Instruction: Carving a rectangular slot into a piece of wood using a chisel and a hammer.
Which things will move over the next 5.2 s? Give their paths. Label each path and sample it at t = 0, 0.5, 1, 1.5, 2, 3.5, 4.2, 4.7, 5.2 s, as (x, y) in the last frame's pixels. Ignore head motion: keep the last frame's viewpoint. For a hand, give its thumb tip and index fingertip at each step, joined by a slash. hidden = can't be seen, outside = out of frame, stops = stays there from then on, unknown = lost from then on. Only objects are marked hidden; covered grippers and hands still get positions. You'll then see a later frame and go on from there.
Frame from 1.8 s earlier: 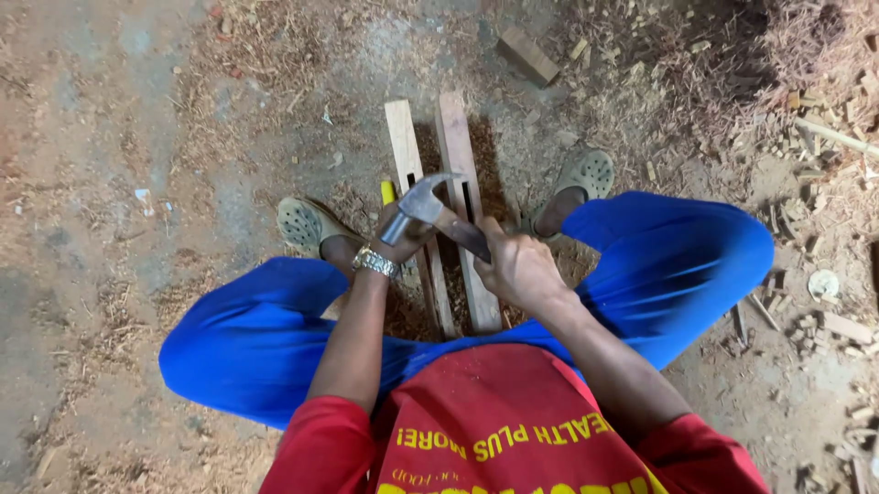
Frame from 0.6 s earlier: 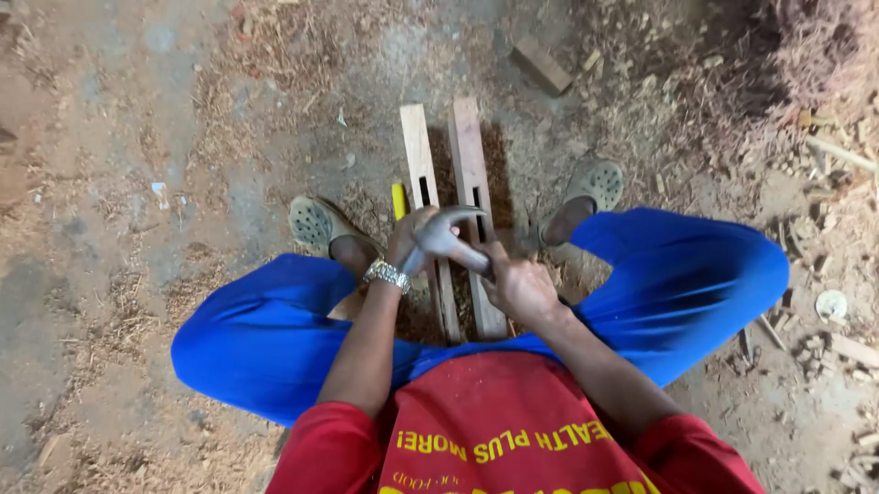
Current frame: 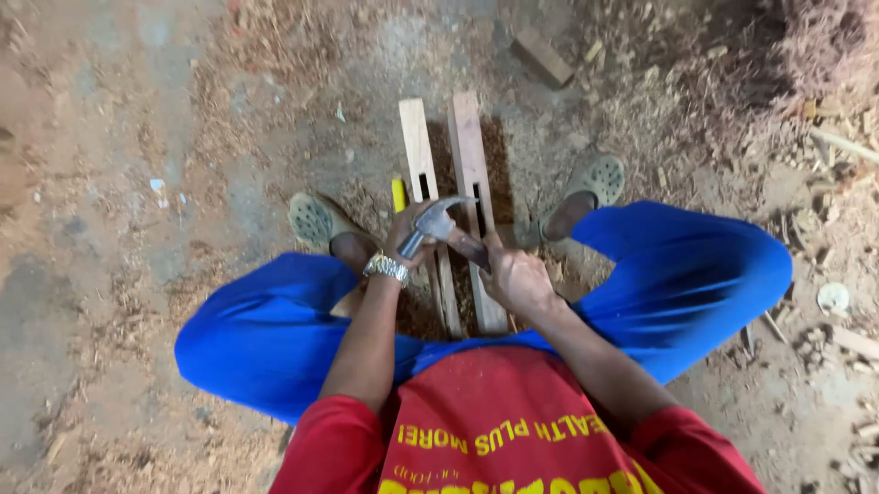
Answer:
claw hammer: (452, 235) (485, 206) (503, 203) (464, 212) (442, 214) (531, 198) (503, 199) (442, 204) (443, 213)
wooden-handled chisel: hidden (431, 239) (436, 174) (425, 185) hidden (432, 163) (423, 170) (416, 174) (411, 178)
left hand: (443, 230)/(445, 215) (448, 244)/(445, 229) (460, 190)/(455, 173) (443, 193)/(442, 176) (433, 183)/(443, 171) (468, 175)/(452, 158) (452, 180)/(440, 162) (425, 175)/(437, 160) (427, 181)/(430, 173)
right hand: (479, 273)/(490, 247) (495, 256)/(508, 242) (501, 249)/(521, 236) (483, 250)/(494, 227) (477, 253)/(489, 228) (525, 241)/(543, 227) (504, 241)/(521, 220) (476, 247)/(487, 221) (468, 248)/(481, 222)

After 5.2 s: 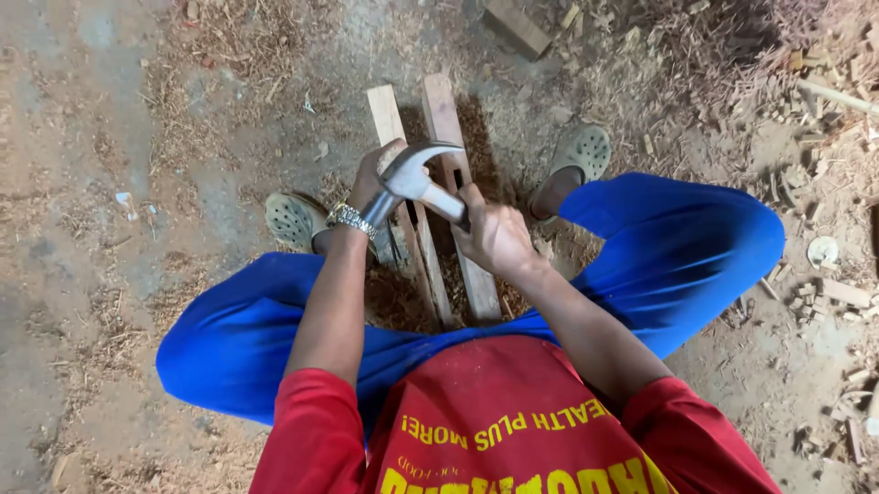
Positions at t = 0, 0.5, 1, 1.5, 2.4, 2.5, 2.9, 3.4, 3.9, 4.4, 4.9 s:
claw hammer: (427, 191) (437, 198) (430, 188) (429, 196) (429, 187) (421, 185) (431, 193) (449, 174) (450, 172) (430, 181) (428, 189)
wooden-handled chisel: (393, 159) (402, 174) (400, 172) (398, 171) (411, 196) (412, 198) (417, 209) (389, 155) hidden hidden hidden
left hand: (410, 160)/(412, 152) (426, 186)/(421, 164) (428, 193)/(425, 161) (424, 186)/(420, 163) (422, 194)/(410, 162) (421, 196)/(411, 171) (428, 203)/(417, 183) (418, 163)/(411, 152) (439, 174)/(429, 142) (425, 178)/(420, 147) (431, 183)/(427, 157)
right hand: (456, 225)/(467, 196) (452, 227)/(465, 187) (464, 231)/(475, 197) (461, 234)/(469, 193) (459, 223)/(470, 192) (459, 230)/(464, 185) (464, 237)/(474, 197) (472, 220)/(486, 190) (468, 209)/(480, 184) (460, 218)/(472, 180) (461, 228)/(470, 196)

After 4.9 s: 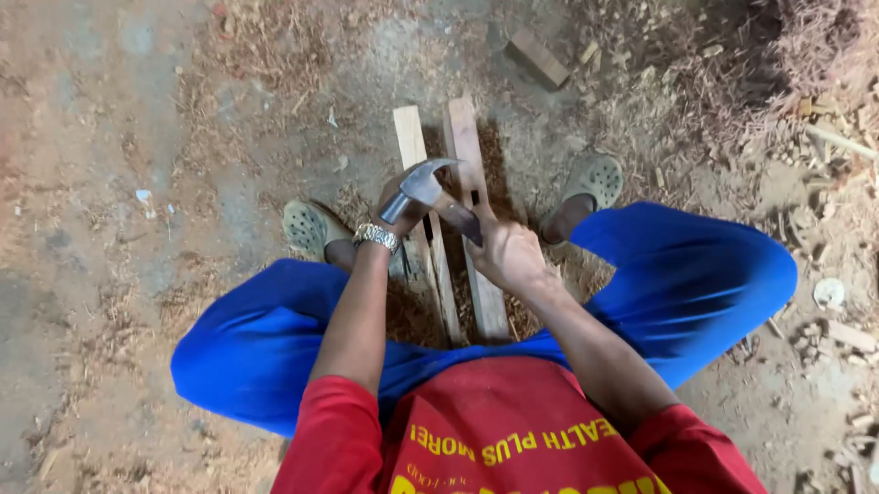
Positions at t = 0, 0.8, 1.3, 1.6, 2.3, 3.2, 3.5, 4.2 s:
claw hammer: (441, 202) (573, 193) (555, 187) (556, 184) (568, 193) (521, 193) (460, 176) (437, 164)
wooden-handled chisel: hidden (370, 220) (404, 236) stops
yellow-handled screwdriver: (388, 199) (388, 199) (373, 195) (364, 193) (340, 150) (407, 166) stops
left hand: (443, 195)/(441, 169) (369, 174)/(347, 178) (404, 194)/(393, 207) (393, 201)/(379, 206) (343, 138)/(326, 117) (423, 168)/(417, 156) stops
right hand: (471, 243)/(482, 211) (541, 219)/(551, 210) (526, 214)/(536, 208) (526, 211)/(535, 203) (538, 221)/(547, 214) (506, 229)/(518, 218) (466, 216)/(484, 193) (463, 216)/(472, 181)

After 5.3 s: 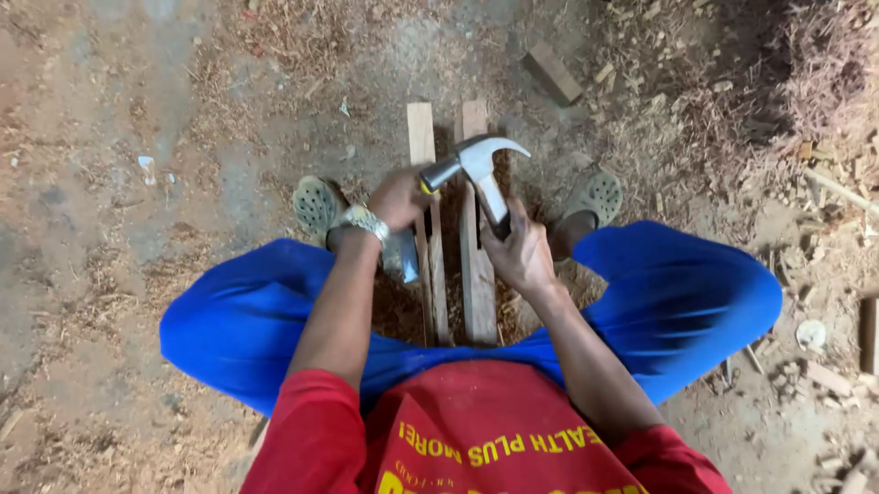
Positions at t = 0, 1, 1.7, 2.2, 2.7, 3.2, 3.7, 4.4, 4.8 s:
claw hammer: (485, 182) (455, 185) (463, 181) (491, 179) (521, 192) (517, 203) (521, 199) (511, 216) (501, 214)
yellow-handled screwdriver: (426, 187) (433, 189) (434, 175) (433, 161) (431, 157) (444, 196) (420, 171) (441, 198) (452, 197)
left hand: (431, 193)/(441, 175) (443, 183)/(436, 160) (446, 186)/(437, 163) (442, 177)/(439, 158) (450, 169)/(436, 157) (455, 206)/(448, 187) (453, 175)/(425, 165) (474, 200)/(453, 201) (478, 206)/(463, 205)
right hand: (490, 221)/(511, 192) (477, 229)/(490, 196) (484, 232)/(494, 212) (492, 229)/(514, 206) (513, 230)/(526, 220) (505, 236)/(522, 227) (508, 236)/(525, 230) (502, 246)/(527, 241) (496, 248)/(516, 234)

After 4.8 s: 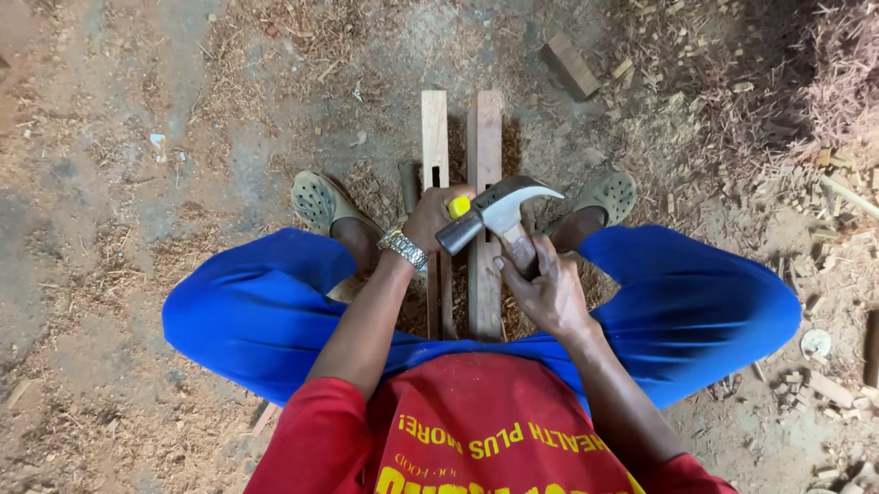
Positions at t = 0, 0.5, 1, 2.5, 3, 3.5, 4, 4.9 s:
claw hammer: (510, 231) (484, 230) (473, 228) (487, 219) (497, 233) (490, 225) (478, 232) (494, 234)
yellow-handled screwdriver: (459, 207) (458, 228) hidden (444, 157) (442, 215) (445, 221) (447, 227) hidden
left hand: (486, 218)/(470, 215) (475, 230)/(477, 211) (467, 229)/(470, 211) (473, 169)/(463, 182) (470, 226)/(459, 221) (468, 216)/(460, 216) (466, 230)/(458, 220) (469, 225)/(460, 210)
right hand: (503, 266)/(525, 252) (506, 270)/(521, 240) (499, 278)/(511, 245) (502, 274)/(515, 249) (504, 271)/(518, 245) (502, 273)/(521, 244) (496, 284)/(511, 253) (498, 279)/(517, 254)

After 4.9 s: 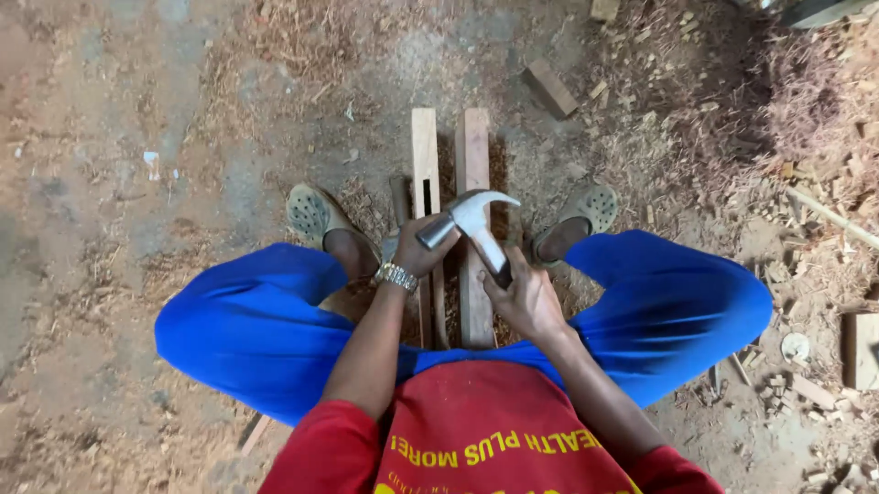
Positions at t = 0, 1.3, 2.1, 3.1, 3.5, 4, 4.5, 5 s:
claw hammer: (479, 233) (488, 254) (461, 249) (501, 226) (509, 231) (511, 235) (521, 218) (527, 250)
yellow-handled screwdriver: hidden (431, 229) hidden (429, 194) (414, 178) (428, 239) (420, 199) (413, 184)
left hand: (455, 228)/(447, 214) (458, 232)/(451, 222) (451, 242)/(449, 226) (447, 206)/(434, 193) (434, 191)/(419, 179) (434, 245)/(439, 234) (446, 208)/(435, 196) (438, 187)/(427, 180)
right hand: (484, 277)/(502, 253) (483, 283)/(499, 258) (483, 289)/(494, 258) (498, 269)/(522, 249) (501, 271)/(520, 256) (500, 272)/(520, 261) (504, 262)/(521, 260) (507, 266)/(523, 267)

